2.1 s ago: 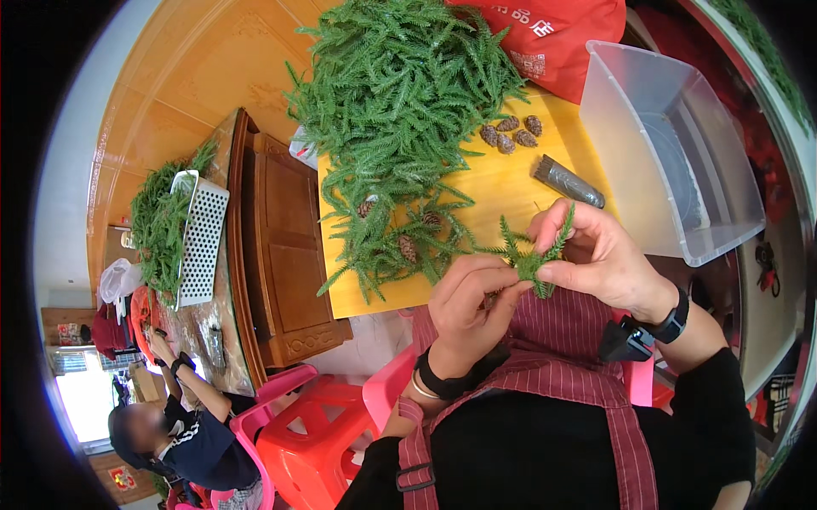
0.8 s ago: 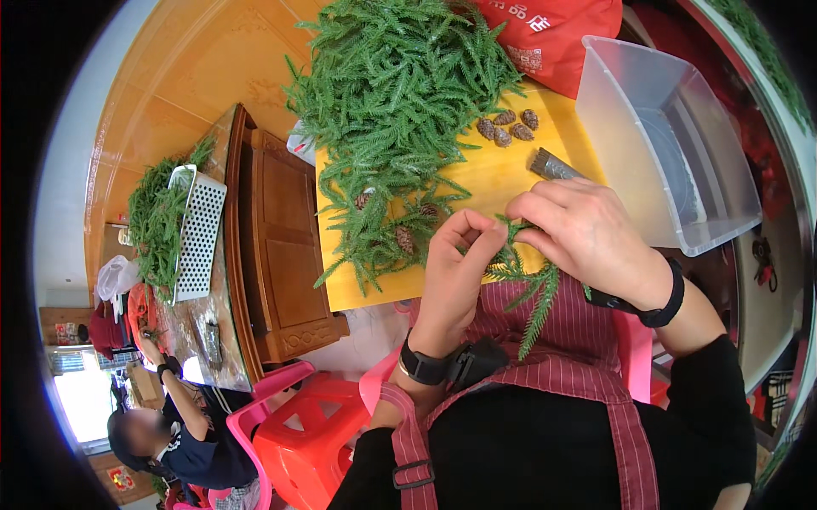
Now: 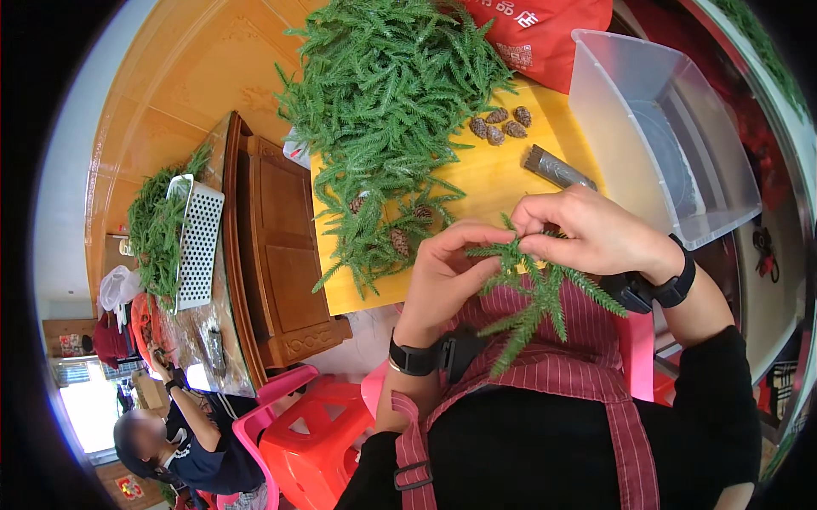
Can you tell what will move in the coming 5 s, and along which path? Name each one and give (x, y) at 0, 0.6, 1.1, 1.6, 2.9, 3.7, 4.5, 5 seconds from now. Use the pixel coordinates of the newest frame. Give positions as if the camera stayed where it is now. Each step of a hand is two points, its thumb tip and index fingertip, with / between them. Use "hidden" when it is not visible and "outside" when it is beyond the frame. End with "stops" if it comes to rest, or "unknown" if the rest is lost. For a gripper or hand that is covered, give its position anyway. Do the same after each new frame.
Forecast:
green artificial pine sprig: (534, 270) (542, 273) (533, 248) (531, 248) (535, 245) (491, 207) stops
left hand: (501, 263)/(504, 229) (508, 266)/(506, 250) (498, 259)/(501, 237) (497, 258)/(503, 236) (504, 246)/(504, 243) (480, 231)/(478, 223) (484, 236)/(481, 221) (493, 239)/(491, 232)
right hand: (534, 246)/(534, 236) (531, 261)/(539, 252) (527, 273)/(517, 257) (525, 272)/(520, 261) (523, 275)/(525, 256) (526, 238)/(515, 233) (513, 214)/(512, 222) (509, 222)/(519, 222)

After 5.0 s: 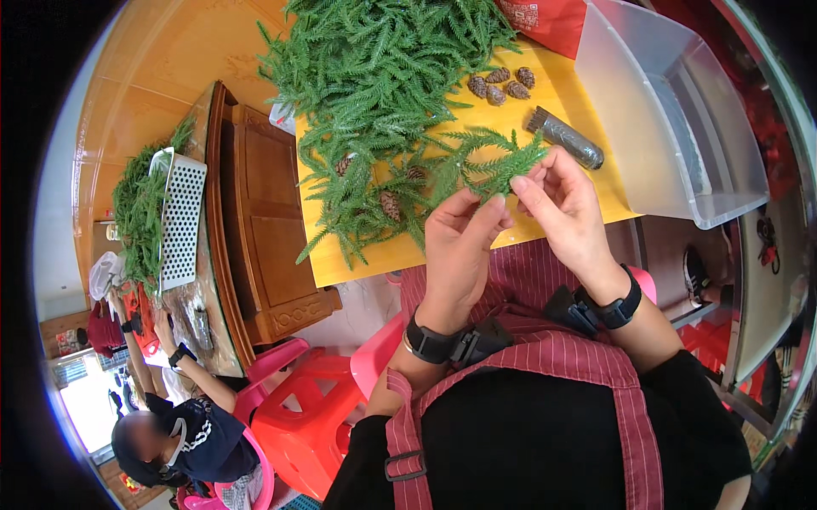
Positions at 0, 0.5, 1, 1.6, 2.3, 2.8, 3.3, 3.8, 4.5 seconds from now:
green artificial pine sprig: (495, 167) (489, 175) (495, 181) (501, 184) (510, 185) (513, 180) (516, 184) (509, 190) (499, 173)
left hand: (496, 202)/(495, 194) (488, 203)/(480, 182) (491, 212)/(481, 184) (492, 216)/(483, 188) (494, 216)/(488, 191) (494, 214)/(486, 195) (483, 208)/(485, 195) (474, 207)/(475, 194) (472, 196)/(465, 186)
right hand: (515, 183)/(525, 184) (530, 194)/(524, 159) (515, 193)/(519, 167) (515, 195)/(517, 171) (517, 196)/(517, 176) (512, 194)/(515, 176) (511, 191)/(504, 192) (512, 201)/(498, 197) (498, 187)/(485, 178)

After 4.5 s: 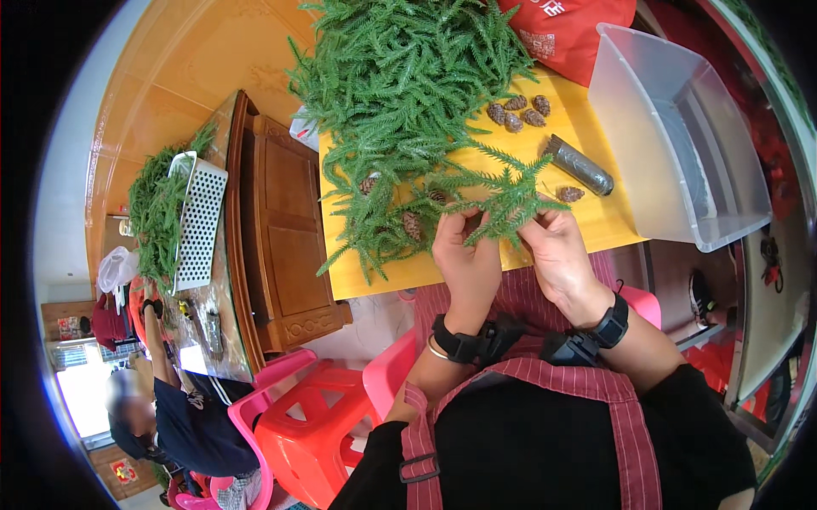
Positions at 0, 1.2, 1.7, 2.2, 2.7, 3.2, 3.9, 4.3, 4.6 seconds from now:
green artificial pine sprig: (513, 199) (500, 192) (504, 196) (490, 207) (491, 206) (496, 200) (509, 213) stops
left hand: (487, 220)/(481, 210) (485, 210)/(480, 193) (493, 218)/(483, 203) (480, 227)/(472, 207) (478, 227)/(474, 205) (481, 218)/(483, 209) (480, 222)/(489, 224) (495, 230)/(495, 217) (501, 234)/(497, 222)
right hand: (512, 212)/(501, 204) (508, 218)/(510, 211) (516, 211)/(507, 203) (498, 226)/(494, 219) (499, 224)/(502, 216) (526, 227)/(517, 206) (536, 260)/(536, 226) (534, 247)/(535, 227) (537, 247)/(533, 234)

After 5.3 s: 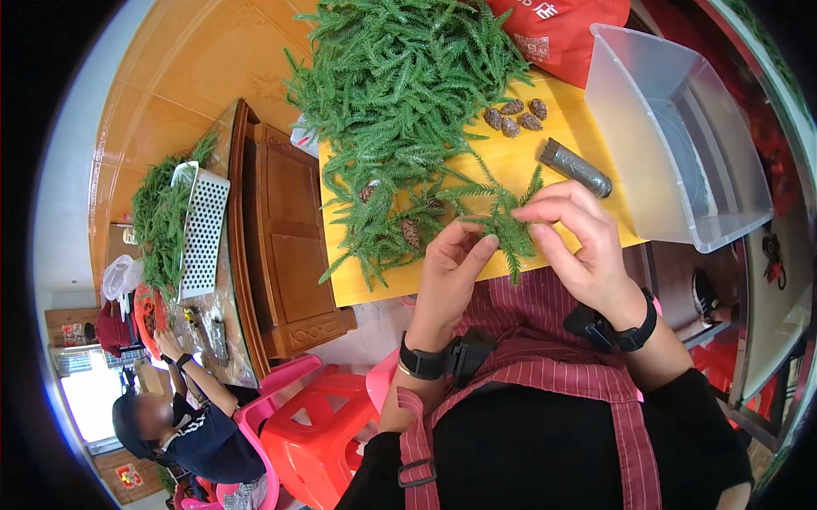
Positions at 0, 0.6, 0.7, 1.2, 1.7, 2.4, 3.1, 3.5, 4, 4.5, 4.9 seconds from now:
small brown pine cone: hidden hidden hidden hidden (566, 199) (570, 194) (532, 235) (537, 235) (537, 237) (538, 239) (534, 232)
right hand: (543, 227)/(530, 216) (523, 236)/(515, 216) (522, 236)/(515, 213) (527, 233)/(513, 213) (580, 213)/(574, 197) (571, 204)/(569, 175) (528, 254)/(524, 223) (534, 252)/(526, 221) (535, 245)/(530, 226) (536, 243)/(528, 225) (531, 242)/(524, 218)

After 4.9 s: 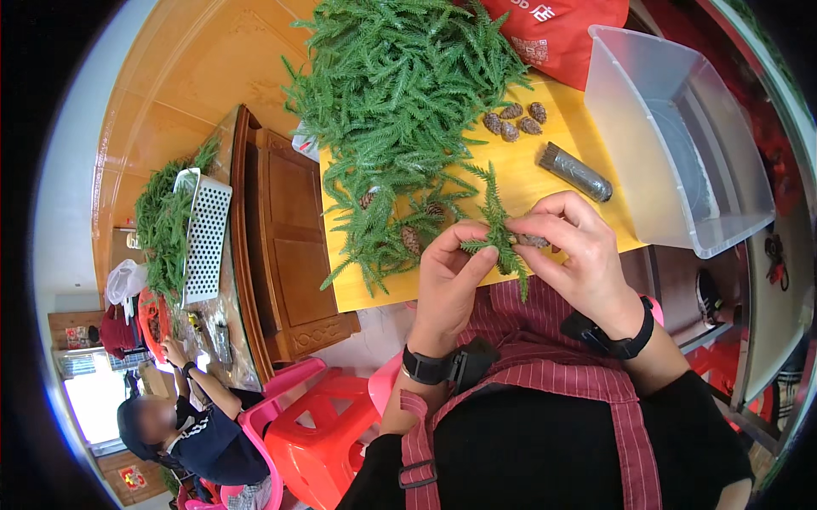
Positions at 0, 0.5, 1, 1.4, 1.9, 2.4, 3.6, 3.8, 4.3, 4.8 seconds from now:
small brown pine cone: (532, 238) (533, 240) (524, 239) stops
left hand: (490, 251)/(487, 231) (489, 248)/(485, 229) (498, 255)/(487, 237) (501, 258)/(486, 235) (501, 256)/(490, 238) (498, 237)/(493, 227) (508, 239)/(500, 230) (511, 238)/(502, 225) (509, 239)/(503, 228) (504, 238)/(501, 227)
right hand: (529, 248)/(521, 225) (535, 250)/(523, 229) (535, 248)/(530, 231) (530, 254)/(534, 240) (528, 253)/(533, 242) (527, 236)/(519, 223) (523, 232)/(527, 225) (524, 228)/(526, 223) stops

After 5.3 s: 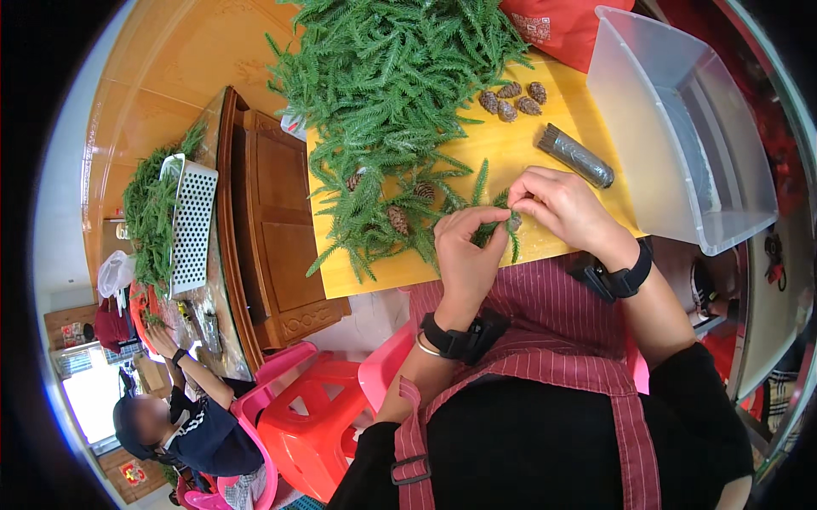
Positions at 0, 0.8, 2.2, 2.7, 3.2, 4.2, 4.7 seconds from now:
green artificial pine sprig: (498, 217) (499, 214) (500, 238) (504, 253) (505, 250) (508, 276) (505, 250)
small brown pine cone: (514, 221) hidden (514, 250) (520, 267) (521, 266) (523, 297) (518, 264)
left hand: (503, 227)/(504, 218) (507, 227)/(511, 220) (496, 237)/(491, 227) (505, 260)/(489, 220) (509, 261)/(487, 215) (511, 280)/(501, 232) (508, 258)/(493, 218)
right hand: (520, 206)/(522, 199) (520, 212)/(516, 203) (537, 237)/(505, 209) (539, 267)/(518, 239) (538, 257)/(533, 237) (540, 274)/(540, 261) (547, 256)/(545, 234)

